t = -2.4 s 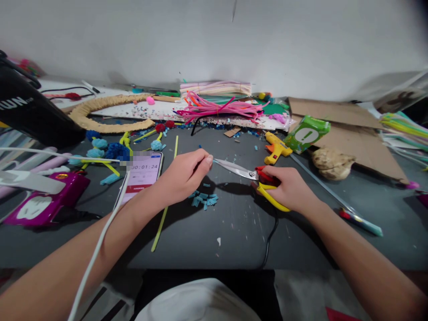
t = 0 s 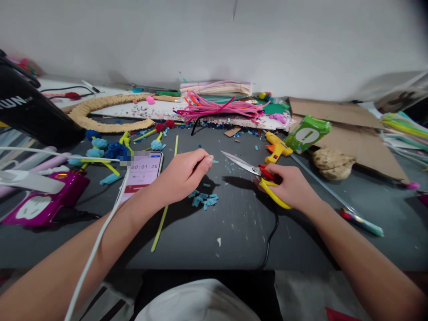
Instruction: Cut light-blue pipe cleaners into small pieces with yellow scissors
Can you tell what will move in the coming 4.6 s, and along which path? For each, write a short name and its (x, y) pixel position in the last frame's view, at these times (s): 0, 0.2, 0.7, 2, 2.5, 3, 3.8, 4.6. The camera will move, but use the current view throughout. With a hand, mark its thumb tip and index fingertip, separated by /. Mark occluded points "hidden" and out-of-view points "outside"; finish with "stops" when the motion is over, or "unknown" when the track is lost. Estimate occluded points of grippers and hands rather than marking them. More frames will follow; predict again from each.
yellow and red handled scissors: (257, 172) (258, 170) (258, 170) (259, 171) (258, 172) (257, 173) (262, 164) (260, 169)
short light-blue pipe cleaner piece: (215, 161) (202, 156) hidden hidden hidden hidden hidden hidden
short light-blue pipe cleaner piece: hidden hidden hidden (209, 179) (213, 164) (212, 165) (233, 175) (241, 186)
left hand: (212, 160)/(208, 170) (201, 155)/(196, 163) (196, 160)/(196, 164) (205, 177)/(204, 181) (209, 166)/(214, 165) (211, 163)/(207, 168) (232, 172)/(228, 180) (240, 185)/(236, 191)
right hand: (260, 184)/(271, 184) (262, 182)/(273, 181) (262, 182)/(273, 182) (263, 182)/(272, 181) (264, 183)/(271, 182) (262, 183)/(271, 183) (247, 183)/(259, 181) (241, 191)/(249, 183)

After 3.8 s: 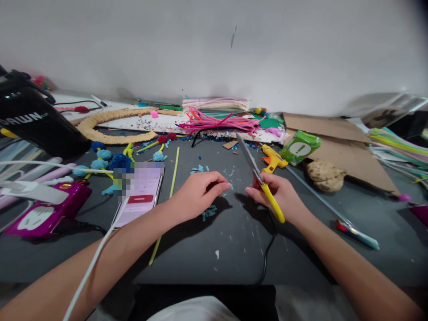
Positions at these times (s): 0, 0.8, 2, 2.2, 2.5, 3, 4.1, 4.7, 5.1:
yellow and red handled scissors: (258, 177) (256, 181) (252, 187) (257, 180) (255, 182) (252, 184) stops
short light-blue pipe cleaner piece: (231, 186) (238, 197) (232, 200) (218, 176) stops
left hand: (230, 184)/(226, 191) (238, 196)/(234, 202) (232, 197)/(230, 201) (218, 178)/(215, 181) (213, 176)/(209, 179) stops
right hand: (245, 195)/(256, 192) (239, 202)/(246, 195) (239, 205)/(249, 196) (253, 197)/(265, 190) (263, 193)/(266, 189) (260, 194)/(264, 191) (259, 196)/(261, 193) (260, 196)/(265, 194) (261, 197)/(264, 195)

